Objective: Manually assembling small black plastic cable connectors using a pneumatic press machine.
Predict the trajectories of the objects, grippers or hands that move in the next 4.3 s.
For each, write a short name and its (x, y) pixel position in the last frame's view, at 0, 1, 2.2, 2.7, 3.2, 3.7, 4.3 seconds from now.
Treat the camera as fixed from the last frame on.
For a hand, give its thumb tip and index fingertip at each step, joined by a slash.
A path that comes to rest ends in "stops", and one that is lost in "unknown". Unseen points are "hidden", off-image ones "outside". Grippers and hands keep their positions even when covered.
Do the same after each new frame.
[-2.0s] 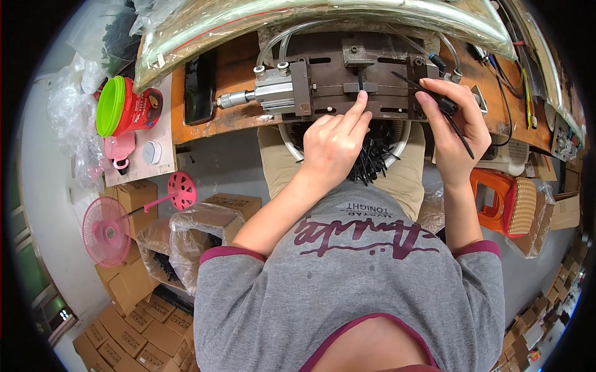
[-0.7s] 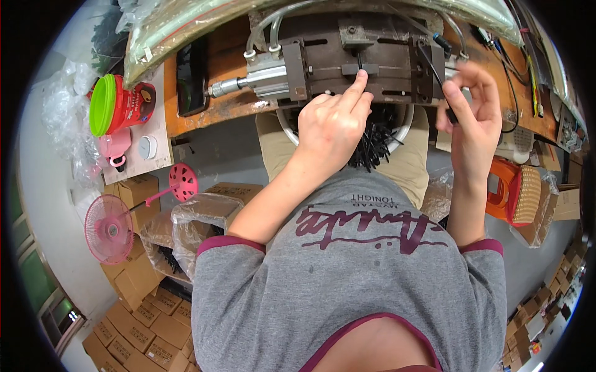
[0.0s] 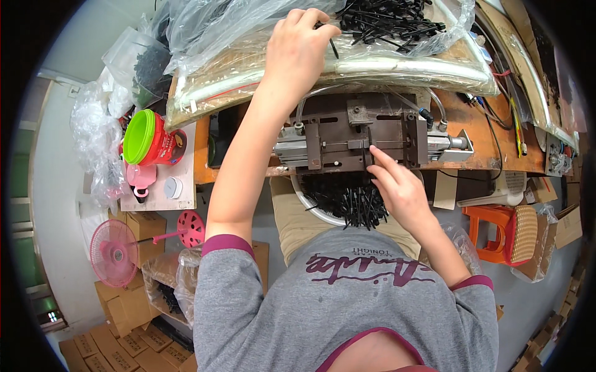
black plastic cable connector: (330, 40) (357, 124) (363, 167) hidden hidden hidden hidden
bunch of black cable connectors: hidden (365, 12) (394, 32) (392, 125) (421, 150) (427, 152) (412, 150)
left hand: (322, 37)/(332, 30) (362, 163)/(361, 142) (366, 144)/(357, 116) (359, 140)/(351, 99) (362, 190)/(361, 174) (367, 179)/(366, 166) (383, 216)/(382, 191)
right hand: (379, 181)/(375, 170) (379, 19)/(375, 12) (409, 7)/(401, 10) (399, 105)/(387, 102) (433, 127)/(424, 123) (443, 133)/(433, 129) (429, 129)/(416, 126)

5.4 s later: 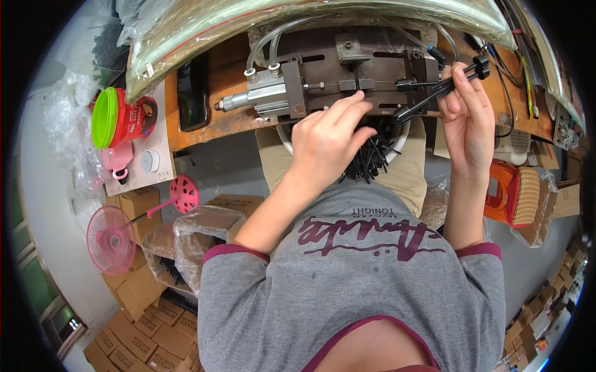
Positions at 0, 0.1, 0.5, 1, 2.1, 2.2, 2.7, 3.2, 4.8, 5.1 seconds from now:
bunch of black cable connectors: (441, 88) (434, 92) (440, 80) (442, 91) (443, 130) (412, 137) (436, 113) (390, 95) hidden hidden
black plastic cable connector: hidden hidden (381, 124) (357, 78) hidden hidden hidden hidden hidden hidden
left hand: (367, 132)/(367, 108) (392, 145)/(385, 97) (377, 165)/(381, 141) (361, 127)/(361, 113) (367, 130)/(366, 112) (390, 153)/(390, 123) (363, 130)/(363, 116) (361, 126)/(362, 112) (206, 79)/(166, 84) (171, 110)/(152, 110)
right hand: (462, 76)/(453, 66) (452, 78)/(442, 70) (457, 73)/(448, 63) (458, 82)/(447, 75) (432, 103)/(432, 89) (413, 117)/(409, 99) (406, 118)/(433, 76) (388, 126)/(392, 112) (440, 63)/(448, 39) outside

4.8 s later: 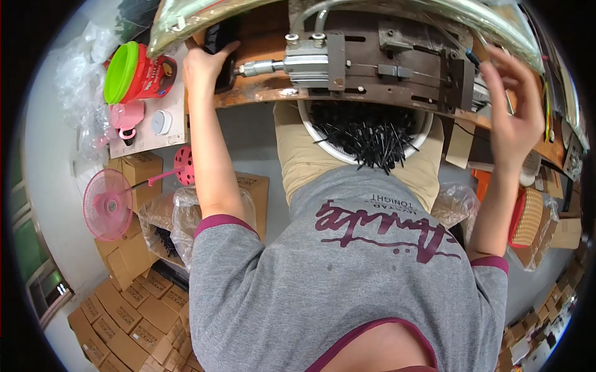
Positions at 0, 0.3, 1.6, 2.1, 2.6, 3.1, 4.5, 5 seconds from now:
black plastic cable connector: hidden hidden hidden outside (403, 53) (398, 64) hidden hidden
bunch of black cable connectors: hidden hidden outside outside outside (518, 39) (467, 111) (449, 112)
left hand: (237, 42)/(193, 43) (198, 64)/(177, 62) (354, 96)/(362, 83) outside (401, 108)/(404, 84) (396, 114)/(399, 99) (397, 115)/(400, 101) (395, 153)/(396, 97)

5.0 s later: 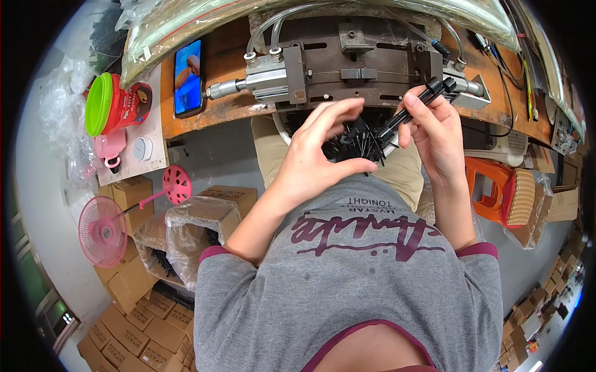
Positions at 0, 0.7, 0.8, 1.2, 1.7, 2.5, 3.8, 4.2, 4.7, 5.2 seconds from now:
bunch of black cable connectors: (415, 108) (467, 102) (465, 108) (441, 143) (426, 164) (395, 122) hidden hidden hidden hidden
black plastic cable connector: hidden hidden hidden hidden (381, 95) (358, 71) hidden hidden hidden hidden
bunch of black cable connectors: hidden hidden hidden hidden hidden hidden outside hidden (401, 3) (404, 63)
left hand: (365, 158)/(358, 101) (362, 127)/(358, 113) (364, 122)/(362, 108) (373, 121)/(372, 103) (381, 138)/(383, 116) (393, 146)/(405, 114) (358, 117)/(360, 103) (382, 156)/(377, 130) (359, 68)/(338, 17) (366, 125)/(371, 90)
right hand: (410, 96)/(403, 97) (441, 84)/(437, 69) (440, 89)/(438, 74) (430, 109)/(425, 93) (396, 108)/(397, 92) (420, 101)/(410, 71) outside unknown

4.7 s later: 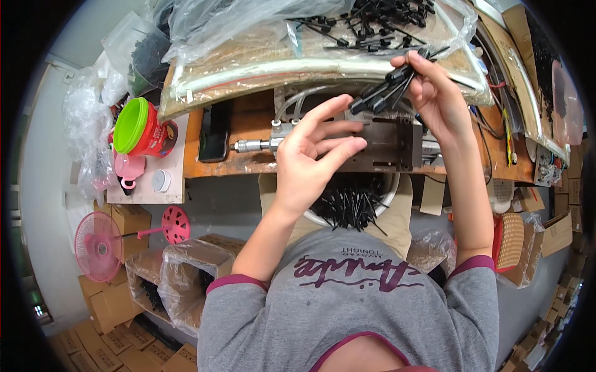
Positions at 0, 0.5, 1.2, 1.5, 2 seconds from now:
bunch of black cable connectors: (391, 88) (391, 136) (415, 145) (402, 154) (411, 146)
black plastic cable connector: hidden (363, 169) (358, 137) (357, 140) hidden
left hand: (357, 142)/(345, 102) (359, 186)/(364, 159) (358, 180)/(359, 167) (369, 187)/(371, 164) (360, 191)/(361, 174)
right hand: (416, 57)/(400, 57) (413, 100)/(393, 102) (439, 122)/(426, 119) (423, 127)/(404, 127) (434, 128)/(419, 124)

